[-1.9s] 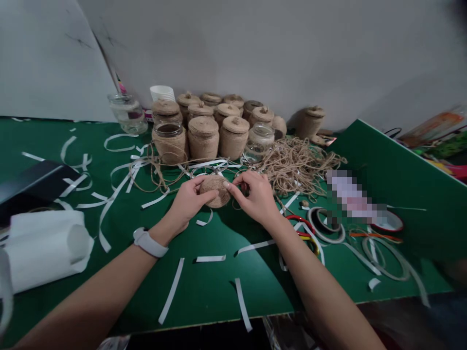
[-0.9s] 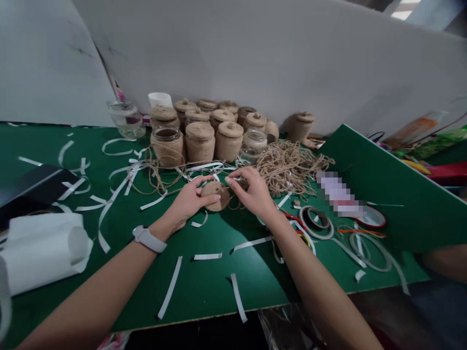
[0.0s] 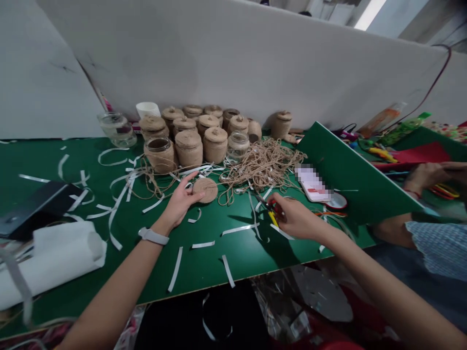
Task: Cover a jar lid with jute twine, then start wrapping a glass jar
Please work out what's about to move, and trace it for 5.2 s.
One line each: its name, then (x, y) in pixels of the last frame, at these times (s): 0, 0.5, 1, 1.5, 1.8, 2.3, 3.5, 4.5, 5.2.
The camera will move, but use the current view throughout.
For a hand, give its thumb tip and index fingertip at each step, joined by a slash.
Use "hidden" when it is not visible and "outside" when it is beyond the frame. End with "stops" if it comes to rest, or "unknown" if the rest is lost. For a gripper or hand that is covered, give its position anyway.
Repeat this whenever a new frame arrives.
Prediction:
scissors with red and yellow handles: (269, 209) (231, 207) (229, 203) (221, 200) (220, 199) (220, 197) (249, 218) stops
small twine knob: hidden hidden hidden hidden hidden hidden hidden (258, 199) (235, 194)
left hand: (209, 193)/(198, 172) (207, 192)/(204, 177) (207, 191)/(203, 176) (207, 192)/(204, 176) (207, 191)/(204, 176) (206, 191)/(203, 176) (203, 187)/(200, 179) (196, 178)/(201, 177) (196, 178)/(202, 177)
right hand: (280, 218)/(266, 205) (235, 218)/(233, 204) (222, 214)/(232, 203) (217, 212)/(225, 202) (218, 208)/(224, 202) (219, 206)/(226, 202) (277, 188)/(279, 189) (257, 196)/(260, 196) (237, 195)/(232, 183)

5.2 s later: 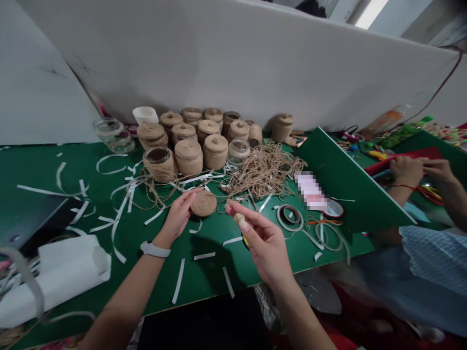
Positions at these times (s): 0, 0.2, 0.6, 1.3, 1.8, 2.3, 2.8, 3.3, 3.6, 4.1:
round twine-covered jar lid: (204, 203) (203, 203) (204, 201) (200, 202) (198, 202) (193, 201) (156, 149) (150, 155) stops
small twine knob: (239, 219) (235, 224) (220, 201) (203, 198) (200, 198) (193, 197) hidden hidden hidden hidden
left hand: (198, 192)/(203, 189) (198, 192)/(203, 188) (200, 195)/(203, 187) (197, 197)/(196, 186) (191, 196)/(189, 183) (182, 194)/(189, 191) (186, 201)/(187, 194) (184, 201)/(185, 195) (188, 200)/(183, 190) (188, 197)/(181, 182)
right hand: (240, 221)/(235, 206) (235, 229)/(231, 215) (220, 204)/(217, 197) (204, 199)/(201, 202) (199, 203)/(199, 192) (192, 214)/(194, 186) (148, 157)/(159, 136) (137, 162)/(154, 148) (142, 166)/(154, 148) (144, 169)/(157, 141)

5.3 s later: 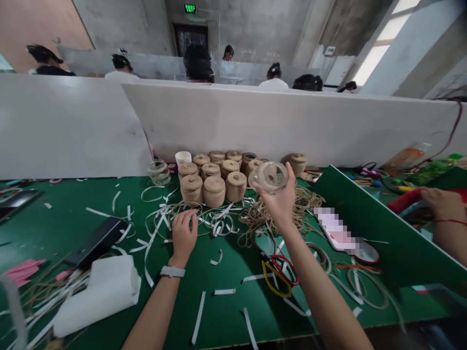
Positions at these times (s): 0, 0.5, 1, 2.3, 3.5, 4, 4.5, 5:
scissors with red and yellow handles: (274, 268) (274, 268) (270, 263) (300, 268) stops
clear glass jar: (269, 178) (232, 253) (233, 252) (210, 246) (237, 250) stops
thin roll of white double-sided tape: hidden hidden hidden hidden hidden (274, 237) (273, 251) (275, 252)
left hand: (195, 216)/(199, 212) (193, 215)/(197, 212) (217, 240)/(217, 218) (201, 232)/(198, 226) (222, 238)/(237, 253) (215, 237)/(213, 230) (253, 254)/(253, 239) (246, 248)/(246, 258)
right hand: (258, 184)/(287, 163) (223, 267)/(242, 227) (265, 272)/(269, 254) (257, 269)/(256, 258) (246, 233)/(237, 230) (288, 220)/(281, 216) (284, 241)/(281, 232) (291, 237)/(287, 229)

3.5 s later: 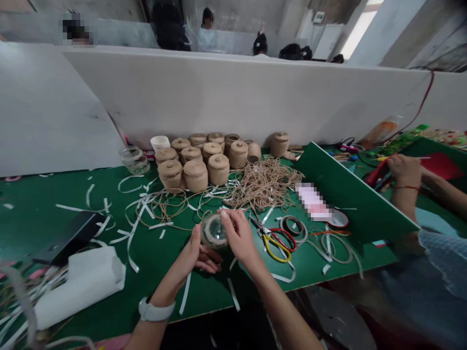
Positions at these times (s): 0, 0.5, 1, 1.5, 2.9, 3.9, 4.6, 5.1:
thin roll of white double-sided tape: hidden (250, 215) (245, 228) (248, 229) (239, 245) (229, 271) (241, 243) (245, 234)
left hand: (202, 222)/(219, 234) (194, 221)/(194, 215) (226, 233)/(225, 219) (219, 228)/(220, 237) (187, 239)/(189, 239) (213, 267)/(209, 274) (199, 242)/(198, 250) (201, 235)/(200, 240)
right hand: (224, 214)/(216, 213) (263, 198)/(258, 195) (256, 218)/(253, 209) (262, 214)/(260, 207) (249, 228)/(245, 221) (221, 271)/(219, 257) (233, 251)/(234, 253) (231, 238)/(233, 242)

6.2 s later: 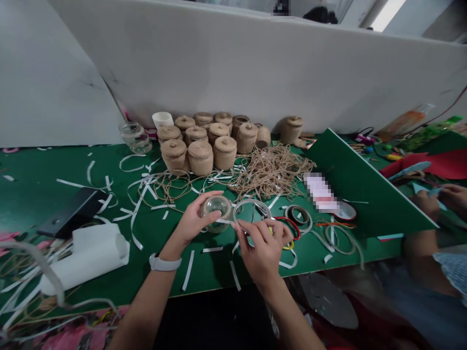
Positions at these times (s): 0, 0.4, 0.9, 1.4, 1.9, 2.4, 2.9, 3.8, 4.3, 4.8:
thin roll of white double-sided tape: (251, 214) (249, 207) (249, 209) (254, 203) (242, 201) (245, 215) (248, 202) (248, 214) (246, 202) (236, 214)
left hand: (223, 211)/(222, 193) (224, 213)/(222, 194) (228, 218)/(222, 189) (228, 217)/(223, 195) (223, 225)/(226, 199) (219, 225)/(226, 212) (219, 225)/(227, 212) (223, 220)/(227, 209) (220, 217)/(228, 210) (213, 215)/(221, 198)
right hand: (237, 223)/(238, 223) (235, 215)/(237, 215) (236, 219)/(235, 214) (241, 211)/(243, 212) (233, 212)/(236, 214) (238, 225)/(234, 224) (236, 210)/(234, 204) (237, 221)/(235, 221) (234, 207)/(234, 206) (228, 214)/(230, 222)

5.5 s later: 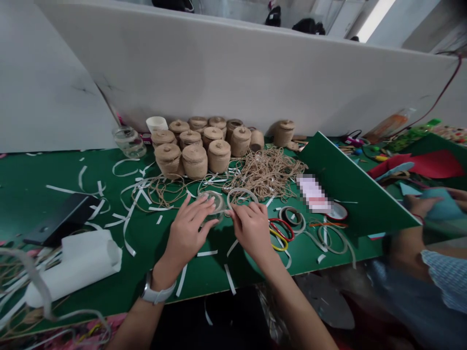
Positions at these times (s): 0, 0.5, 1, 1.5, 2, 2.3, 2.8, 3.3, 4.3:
thin roll of white double-sided tape: (242, 202) (240, 196) (235, 211) (243, 198) (241, 194) (240, 195) (243, 196) (241, 209) (246, 223)
left hand: (217, 218)/(219, 209) (216, 219)/(218, 210) (213, 218)/(221, 199) (216, 215)/(223, 203) (216, 213)/(224, 203) (222, 211)/(226, 196) (224, 210)/(229, 197) (225, 201)/(224, 185) (211, 207)/(218, 192)
right hand: (230, 210)/(229, 209) (227, 205)/(227, 202) (223, 216)/(223, 218) (231, 207)/(230, 204) (228, 201)/(229, 199) (228, 202)/(228, 203) (231, 201)/(233, 204) (232, 203)/(233, 208) (299, 187)/(307, 181)

